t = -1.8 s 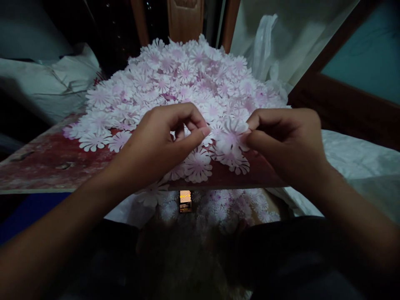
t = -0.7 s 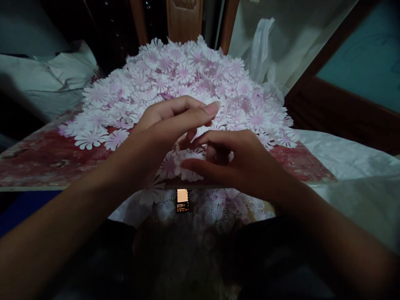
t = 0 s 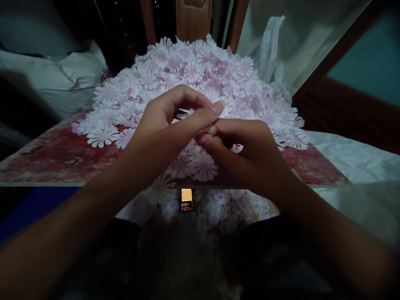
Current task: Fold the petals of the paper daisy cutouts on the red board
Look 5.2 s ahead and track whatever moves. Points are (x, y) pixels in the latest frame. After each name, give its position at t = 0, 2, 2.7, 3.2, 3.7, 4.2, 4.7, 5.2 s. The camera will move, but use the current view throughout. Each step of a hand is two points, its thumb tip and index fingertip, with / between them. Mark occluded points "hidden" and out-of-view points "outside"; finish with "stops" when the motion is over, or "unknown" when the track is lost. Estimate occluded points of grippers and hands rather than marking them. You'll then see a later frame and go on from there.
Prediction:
white paper daisy with pink center: hidden (208, 115) (216, 118) (226, 134) (223, 133) (224, 133) (222, 136) (221, 136)
left hand: (222, 107)/(213, 110) (211, 106)/(202, 127) (224, 110)/(205, 131) (229, 133)/(225, 144) (225, 129)/(221, 139) (226, 135)/(221, 138) (220, 138)/(215, 140) (222, 140)/(212, 144)

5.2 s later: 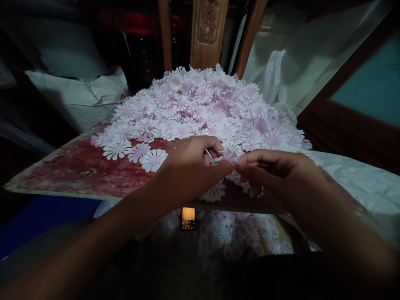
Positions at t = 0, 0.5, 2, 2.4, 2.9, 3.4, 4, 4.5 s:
white paper daisy with pink center: (230, 158) (227, 158) (228, 164) (228, 165) (227, 165) (226, 166) (229, 168) (223, 169)
left hand: (231, 162)/(220, 164) (226, 163)/(219, 161) (225, 168)/(221, 167) (225, 168)/(221, 168) (224, 168)/(218, 165) (224, 167)/(216, 164) (220, 163)/(229, 157) (229, 178)/(230, 168)
right hand: (234, 169)/(235, 170) (231, 168)/(232, 177) (232, 168)/(235, 176) (233, 170)/(234, 176) stops

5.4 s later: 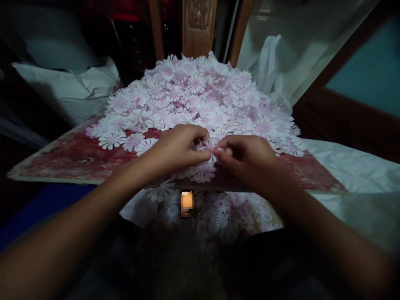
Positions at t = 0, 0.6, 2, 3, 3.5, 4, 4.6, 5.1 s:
white paper daisy with pink center: (211, 148) (216, 149) (216, 147) (222, 132) (212, 132) (221, 136) (230, 143) (233, 154)
left hand: (210, 153)/(205, 151) (215, 156)/(206, 156) (214, 155)/(208, 156) (221, 134)/(215, 134) (211, 137)/(207, 138) (218, 135)/(214, 139) (231, 135)/(225, 149) (248, 148)/(233, 157)
right hand: (217, 153)/(218, 157) (220, 155)/(219, 158) (223, 156)/(222, 157) (223, 136)/(225, 139) (225, 145)/(229, 131) (233, 137)/(230, 137) (245, 134)/(234, 130) (246, 129)/(240, 125)

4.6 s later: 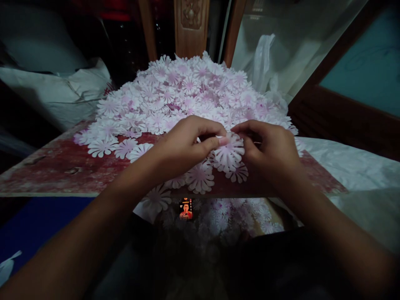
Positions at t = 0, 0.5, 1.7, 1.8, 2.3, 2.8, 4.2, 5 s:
white paper daisy with pink center: (228, 148) (232, 161) (231, 136) (234, 130) (235, 131) (231, 131) (230, 142) (238, 161)
left hand: (229, 140)/(224, 155) (247, 155)/(232, 164) (235, 136)/(229, 135) (237, 133)/(227, 130) (246, 134)/(218, 148) (239, 133)/(224, 142) (236, 130)/(226, 143) (227, 94)/(227, 122)
right hand: (244, 137)/(231, 133) (244, 132)/(238, 128) (237, 134)/(238, 118) (235, 135)/(238, 119) (234, 138)/(240, 125) (234, 138)/(236, 129) (236, 139)/(237, 135) (243, 138)/(246, 152)

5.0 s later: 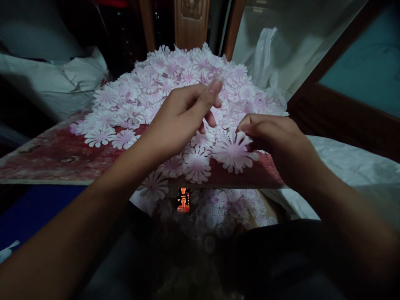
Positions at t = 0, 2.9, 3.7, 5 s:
white paper daisy with pink center: hidden (214, 124) (229, 127) (230, 128)
left hand: (225, 80)/(224, 111) (212, 125)/(211, 125) (239, 133)/(226, 129) (237, 122)/(230, 134)
right hand: (240, 128)/(242, 141) (276, 108)/(264, 116) (234, 138)/(233, 129) (239, 124)/(237, 133)

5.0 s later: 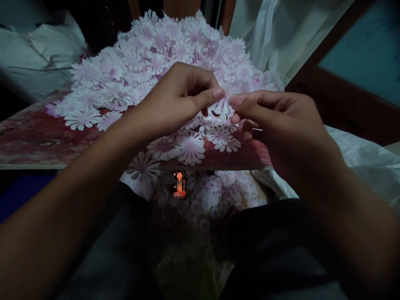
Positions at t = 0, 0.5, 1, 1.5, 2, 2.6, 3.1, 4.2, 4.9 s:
white paper daisy with pink center: (224, 103) (224, 99) (231, 98) (229, 91) (230, 95) (229, 96) (227, 98) stops
left hand: (230, 95)/(223, 111) (240, 86)/(224, 109) (240, 101)/(231, 98) (226, 83)/(226, 87) (226, 82)/(226, 88) (239, 101)/(235, 91) (241, 96)/(228, 102) (239, 100)/(225, 105) (231, 103)/(221, 113)
right hand: (233, 97)/(231, 108) (231, 93)/(237, 122) (240, 86)/(243, 115) (239, 89)/(249, 114) (239, 93)/(254, 118) (233, 101)/(242, 111) (242, 106)/(242, 108) (234, 107)/(231, 106) (234, 104)/(234, 103)

